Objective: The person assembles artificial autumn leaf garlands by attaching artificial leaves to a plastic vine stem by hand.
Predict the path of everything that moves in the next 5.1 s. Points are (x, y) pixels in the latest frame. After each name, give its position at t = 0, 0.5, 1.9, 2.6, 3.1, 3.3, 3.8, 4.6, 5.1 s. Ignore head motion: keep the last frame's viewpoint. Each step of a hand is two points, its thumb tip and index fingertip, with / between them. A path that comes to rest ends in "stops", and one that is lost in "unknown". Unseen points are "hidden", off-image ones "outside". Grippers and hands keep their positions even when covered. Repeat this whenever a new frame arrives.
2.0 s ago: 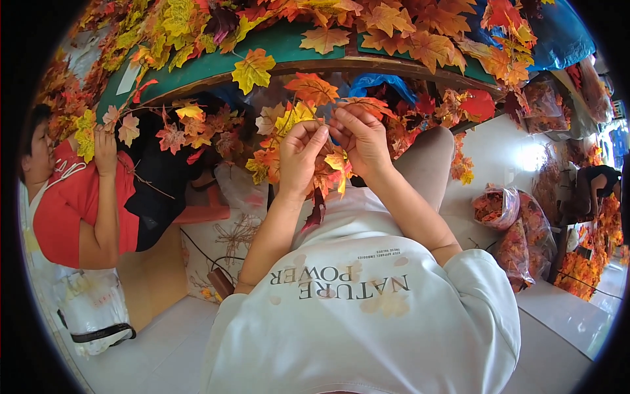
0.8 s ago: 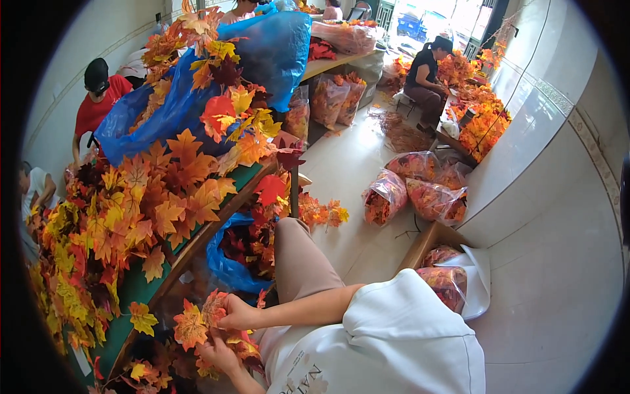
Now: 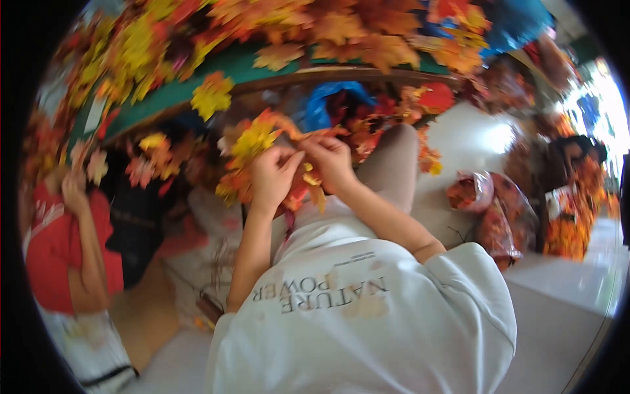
autumn leaf garland on vine stem: (266, 163) (251, 178) (254, 175) (248, 180) (252, 175) (252, 176) (249, 176) (251, 175) (236, 174)
yellow-green maple leaf sprig: (212, 96) (212, 96) (194, 103) (191, 63) (230, 65) stops
yellow leaf sprig with red tips: hidden hidden hidden outside outside outside outside (256, 52) (271, 120)
left hand: (295, 155)/(291, 151) (262, 151)/(263, 142) (284, 160)/(284, 160) (281, 156)/(281, 156) (284, 161)/(287, 159) (285, 164)/(287, 162) (283, 162)/(284, 161) (280, 158)/(280, 156) (265, 154)/(261, 149)
right hand: (305, 145)/(302, 147) (297, 148)/(291, 147) (253, 95)/(255, 92) (216, 69)/(217, 64) outside outside outside outside (270, 135)/(265, 134)

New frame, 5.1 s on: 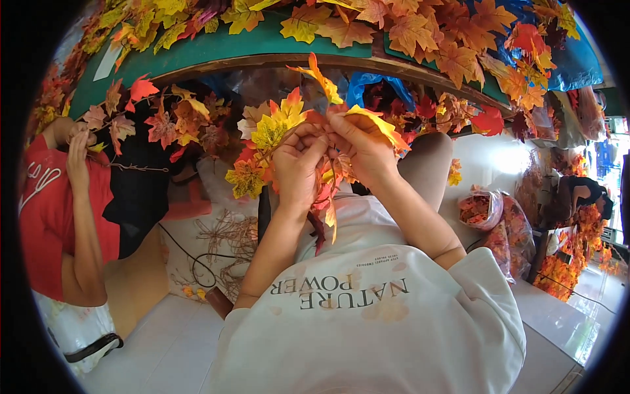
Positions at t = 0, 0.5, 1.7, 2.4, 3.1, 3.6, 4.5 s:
yellow leaf sprig with red tips: (349, 103) (341, 105) (345, 112) (352, 136) (366, 144) (334, 152) (360, 185)
orange maple leaf sprig: (456, 61) (456, 61) (456, 61) (456, 61) (456, 61) (456, 61) (435, 42)
left hand: (325, 137)/(321, 130) (329, 139)/(324, 132) (327, 140)/(324, 126) (330, 147)/(320, 115) (311, 142)/(315, 138) (291, 133)/(293, 121) (331, 154)/(336, 143)
right hand: (339, 118)/(331, 115) (342, 122)/(336, 121) (336, 138)/(335, 126) (345, 182)/(348, 183) (337, 168)/(333, 149) (411, 115)/(411, 105) (444, 48)/(443, 37)

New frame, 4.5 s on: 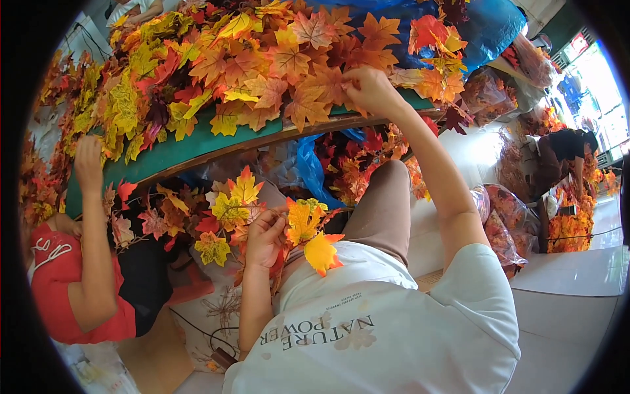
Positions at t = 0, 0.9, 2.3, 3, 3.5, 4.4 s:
autumn leaf garland on vine stem: (256, 225) (243, 230) (248, 230) (250, 233) (248, 229) (263, 225)
yellow leaf sprig with red tips: (313, 236) (317, 248) (299, 257) (300, 259) (301, 256) (305, 254)
orange maple leaf sprig: (340, 87) (276, 171) (293, 186) (291, 189) (305, 195) (278, 185)
left hand: (284, 218)/(286, 207) (285, 214)/(287, 202) (286, 217)/(272, 189) (290, 218)/(276, 190) (291, 213)/(270, 185) (242, 203)/(238, 185)
right hand: (349, 88)/(347, 78) (279, 186)/(278, 178) (297, 199)/(291, 198) (296, 206)/(292, 200) (298, 211)/(297, 194) (303, 197)/(294, 197)

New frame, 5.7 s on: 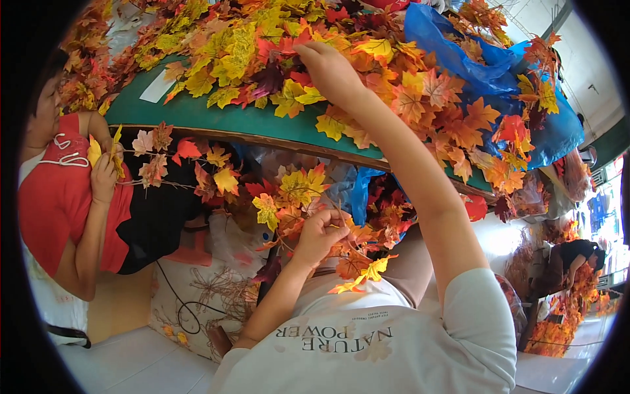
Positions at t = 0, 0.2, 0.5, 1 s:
red maple leaf sprig: (283, 46) (267, 46) hidden hidden
left hand: (347, 228)/(348, 217) (349, 224)/(349, 215) (344, 222)/(344, 214) (331, 210)/(330, 201)
right hand: (306, 59)/(297, 49) (277, 54)/(269, 51) (299, 40)/(304, 35) (390, 30)/(392, 30)

